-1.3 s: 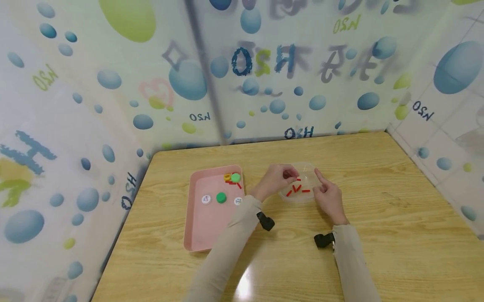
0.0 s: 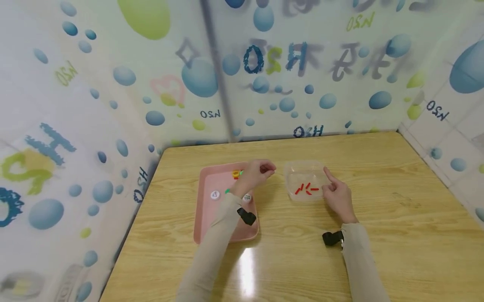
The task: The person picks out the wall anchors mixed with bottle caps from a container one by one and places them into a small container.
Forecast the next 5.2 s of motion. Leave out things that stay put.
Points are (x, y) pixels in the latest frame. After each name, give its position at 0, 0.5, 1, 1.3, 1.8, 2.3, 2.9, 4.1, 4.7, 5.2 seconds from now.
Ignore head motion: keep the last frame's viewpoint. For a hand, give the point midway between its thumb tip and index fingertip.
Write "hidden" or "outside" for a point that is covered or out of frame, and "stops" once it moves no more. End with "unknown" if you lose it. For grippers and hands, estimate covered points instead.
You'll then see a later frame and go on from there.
red wall anchor: (248, 182) (248, 182) (248, 182) (247, 183) (246, 184) (245, 181) (249, 177) (286, 177) (300, 176) (309, 178)
left hand: (271, 171) (251, 169) (246, 176) (245, 179) (242, 184) (241, 182) (245, 178) (282, 177) (296, 176) (304, 176)

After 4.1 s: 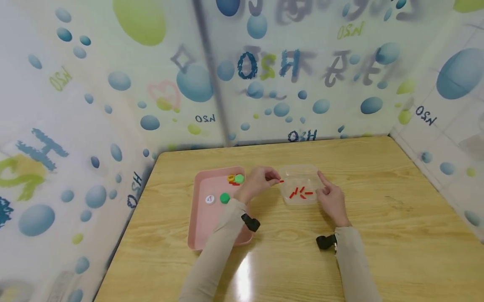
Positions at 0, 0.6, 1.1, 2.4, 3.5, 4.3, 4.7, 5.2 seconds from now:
red wall anchor: (281, 181) (294, 180) (303, 182) (302, 195) stops
left hand: (276, 181) (290, 180) (298, 180) (266, 174) (233, 179) (232, 184) (232, 186) (232, 181)

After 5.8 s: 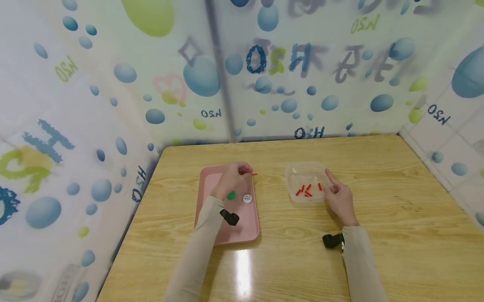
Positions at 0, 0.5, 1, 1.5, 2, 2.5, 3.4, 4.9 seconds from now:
red wall anchor: (253, 174) (266, 173) (279, 172) (288, 172) (298, 174) (308, 175) (317, 192) (317, 192)
left hand: (249, 173) (261, 172) (273, 171) (282, 170) (294, 173) (302, 174) (292, 171) (247, 169)

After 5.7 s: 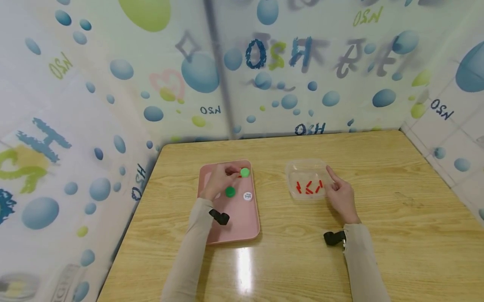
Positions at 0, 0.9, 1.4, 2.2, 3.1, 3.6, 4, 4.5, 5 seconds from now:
red wall anchor: hidden (236, 178) (238, 176) (250, 172) (274, 172) (281, 172) (291, 171) (301, 172) (304, 184)
left hand: (236, 173) (232, 178) (233, 174) (245, 170) (268, 169) (277, 169) (286, 168) (296, 169) (302, 170)

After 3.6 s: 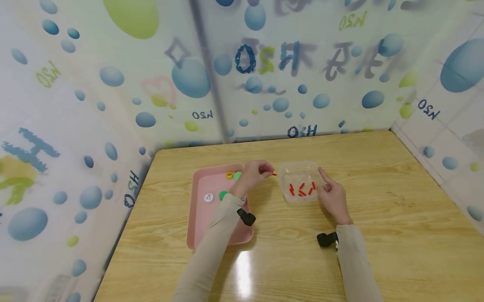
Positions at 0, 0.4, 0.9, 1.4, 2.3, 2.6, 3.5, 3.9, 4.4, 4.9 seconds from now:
red wall anchor: (274, 174) (283, 173) (293, 174) (296, 186) stops
left hand: (269, 172) (278, 171) (288, 171) (294, 172) (259, 166) (246, 167) (235, 169) (234, 171) (236, 176) (235, 171)

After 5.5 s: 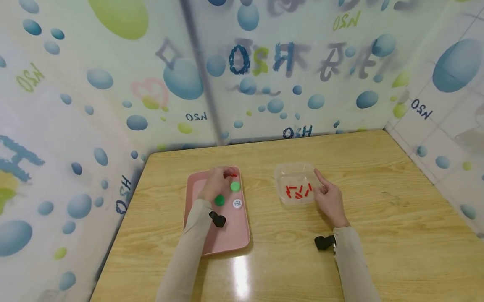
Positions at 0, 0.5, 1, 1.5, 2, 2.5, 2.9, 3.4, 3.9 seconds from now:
red wall anchor: (234, 176) (233, 177) (232, 175) (232, 172) (243, 169) (257, 169) (268, 171) (283, 173) (291, 174)
left hand: (230, 176) (229, 177) (228, 175) (227, 172) (237, 167) (252, 168) (262, 169) (277, 170) (285, 172)

